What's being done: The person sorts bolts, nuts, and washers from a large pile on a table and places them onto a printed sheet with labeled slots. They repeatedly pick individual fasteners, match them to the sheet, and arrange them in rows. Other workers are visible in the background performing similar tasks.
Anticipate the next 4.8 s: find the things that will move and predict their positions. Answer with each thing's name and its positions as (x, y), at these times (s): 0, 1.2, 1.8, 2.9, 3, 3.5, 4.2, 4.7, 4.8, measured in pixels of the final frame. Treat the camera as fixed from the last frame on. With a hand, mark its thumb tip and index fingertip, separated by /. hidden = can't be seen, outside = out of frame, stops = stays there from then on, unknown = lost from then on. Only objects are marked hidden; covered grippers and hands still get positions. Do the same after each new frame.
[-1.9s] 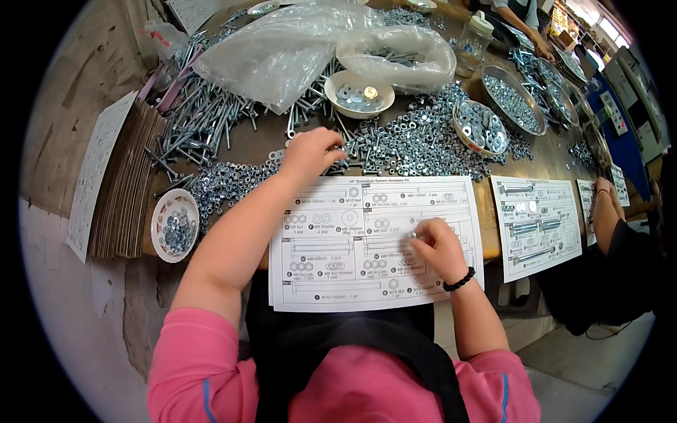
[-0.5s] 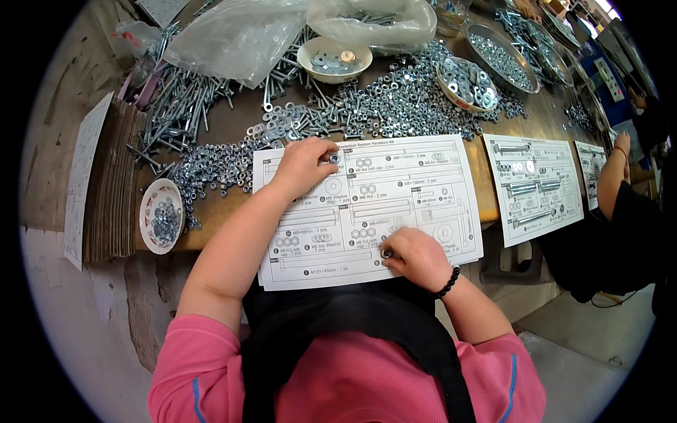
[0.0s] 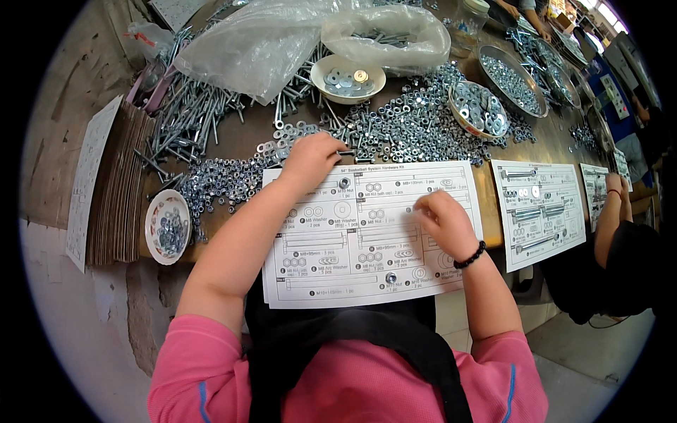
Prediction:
short bolt: (347, 152) hidden (426, 210) (431, 219) stops
small hex nut: hidden (438, 183) (452, 217) stops
medium flat washer: hidden hidden hidden hidden hidden hidden (285, 148) (346, 153) (397, 194)
left hand: (336, 156)/(340, 149) (355, 158)/(355, 155) (410, 205)/(408, 202) (342, 225)/(342, 213) (335, 227)/(334, 216) (310, 228)/(312, 215) stops
right hand: (416, 218)/(418, 209) (437, 188)/(438, 184) (450, 222)/(452, 215) (488, 130)/(490, 124) (488, 128)/(490, 121) (342, 153)/(338, 151) (295, 151)/(295, 147) (346, 160)/(350, 156) (397, 202)/(401, 199)

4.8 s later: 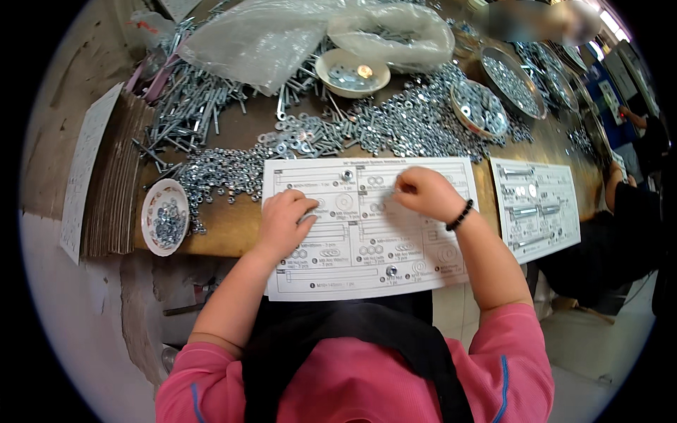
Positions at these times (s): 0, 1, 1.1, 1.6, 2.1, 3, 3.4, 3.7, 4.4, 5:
medium flat washer: (398, 188) (418, 264) (418, 264) (414, 268) hidden hidden hidden hidden hidden hidden
bunch of steel bolts: hidden hidden hidden hidden hidden (321, 222) (313, 233) stops
left hand: (312, 220)/(314, 207) (312, 219)/(314, 205) (312, 219)/(313, 204) (212, 124)/(201, 122) (214, 120)/(206, 115) (297, 219)/(304, 207) (288, 245)/(289, 225) (299, 245)/(300, 226) (198, 161)/(205, 155) (210, 147)/(214, 145)
right hand: (397, 196)/(401, 193) (419, 271)/(423, 257) (417, 269)/(427, 254) (381, 239)/(390, 230) (367, 241)/(373, 231) (350, 225)/(351, 215) (349, 234)/(349, 228) (343, 242)/(341, 224) (360, 238)/(357, 219) (355, 234)/(355, 218)

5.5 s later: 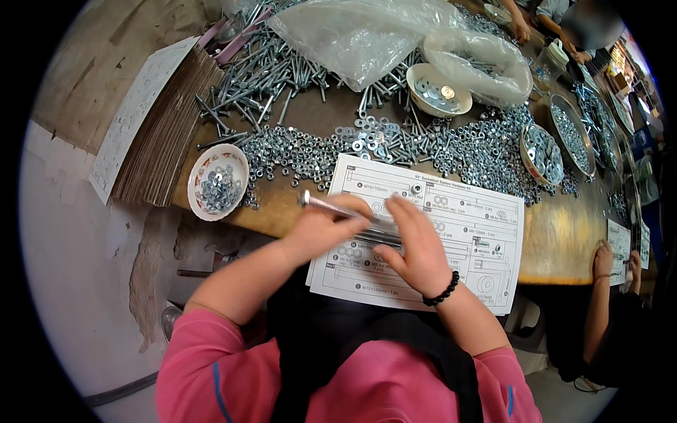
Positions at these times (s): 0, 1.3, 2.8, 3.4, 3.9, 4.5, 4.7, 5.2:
long hex bolt: (344, 210) (367, 278) (379, 279) stops
bunch of steel bolts: hidden hidden hidden hidden hidden (318, 115) (407, 204) (434, 245)
left hand: (363, 225)/(366, 214) (335, 279)/(340, 267) (284, 125)/(273, 123) (295, 71)/(286, 76) (286, 89)/(284, 89) (304, 131)/(314, 135) (380, 217)/(392, 223) (411, 244)/(421, 224)
right hand: (380, 238)/(388, 210) (404, 286)/(404, 279) (428, 271)/(434, 258) (423, 258)/(427, 246) (421, 256)/(423, 243) (402, 250)/(400, 231) (407, 222)/(400, 187) (452, 248)/(449, 242)

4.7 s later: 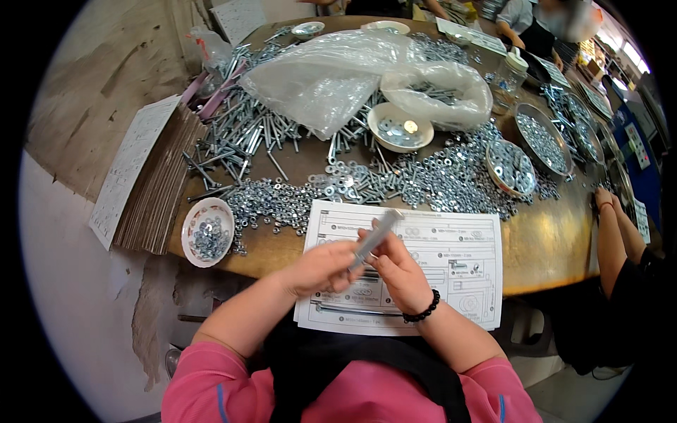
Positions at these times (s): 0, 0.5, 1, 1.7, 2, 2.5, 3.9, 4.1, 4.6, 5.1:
bunch of steel bolts: (374, 239) (410, 273) (422, 278) (423, 275) (417, 274) stops
large flat washer: hidden hidden hidden hidden hidden hidden (387, 255) (385, 249) (376, 246) (377, 247)
left hand: (352, 254)/(365, 258) (388, 275)/(395, 256) (397, 284)/(403, 271) (398, 283)/(405, 265) (365, 266)/(368, 246) (296, 255)/(298, 246) (299, 253)/(303, 247) (298, 253)/(300, 243) (305, 222)/(298, 192) (302, 274)/(290, 236)
right hand: (375, 255)/(368, 225) (430, 274)/(426, 268) (445, 288)/(445, 280) (442, 284)/(443, 273) (445, 271)/(445, 258) (390, 165)/(397, 133) (401, 258)/(388, 250) (402, 258)/(388, 249) (379, 250)/(370, 237) (345, 247)/(338, 239)

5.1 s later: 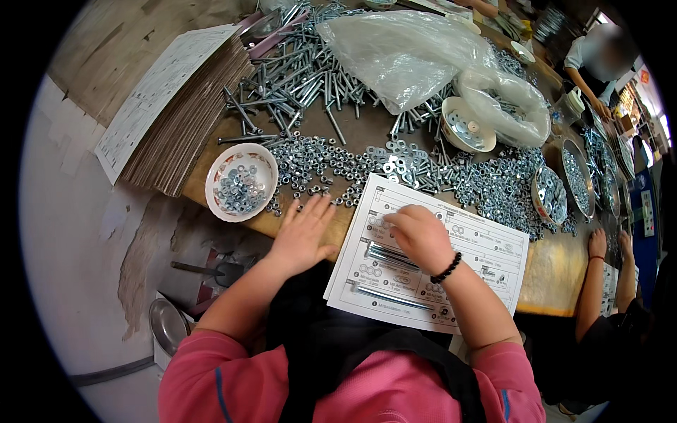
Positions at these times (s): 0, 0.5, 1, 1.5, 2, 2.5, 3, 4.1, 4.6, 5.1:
few small hex nuts: hidden (305, 212) (306, 216) (307, 220) (307, 215) (306, 211) (349, 209) (379, 222) stops
left hand: (334, 247)/(331, 205) (301, 216)/(298, 199) (316, 225)/(319, 210) (307, 229)/(308, 211) (312, 225)/(316, 206) (305, 219)/(306, 204) (343, 214)/(345, 205) (283, 187)/(283, 178) (255, 200)/(258, 191) (310, 184)/(310, 178)
right hand: (393, 230)/(389, 220) (341, 209)/(338, 203) (335, 222)/(336, 221) (328, 222)/(326, 217) (331, 221)/(330, 217) (444, 226)/(441, 220) (451, 256)/(451, 246) (440, 264)/(440, 254) (430, 263)/(430, 254) (437, 256)/(438, 247)

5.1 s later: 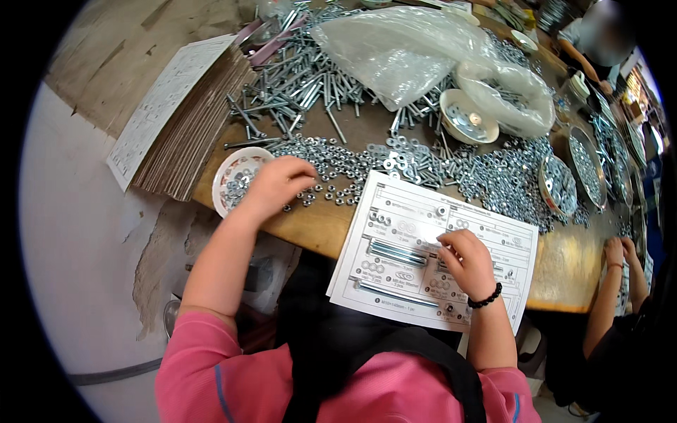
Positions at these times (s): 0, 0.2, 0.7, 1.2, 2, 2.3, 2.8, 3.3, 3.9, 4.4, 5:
small flat washers: (316, 178) (405, 219) (400, 224) (402, 228) (402, 230) hidden hidden hidden hidden hidden hidden
left hand: (311, 184)/(311, 178) (401, 219)/(396, 215) (393, 220)/(396, 217) (394, 227)/(400, 223) (394, 229)/(399, 224) (393, 227)/(392, 224) (278, 282)/(279, 280) (246, 199)/(240, 189) (271, 180)/(270, 178) (397, 225)/(398, 224) (386, 225)/(399, 220)
right hand: (440, 252)/(441, 242) (442, 248)/(443, 238) (427, 241)/(420, 235) (423, 243)/(416, 235) (425, 242)/(415, 235) (425, 242)/(415, 235) (435, 236)/(424, 226) (434, 248)/(425, 238) (442, 253)/(435, 243) (425, 240)/(414, 232) (427, 243)/(414, 233)

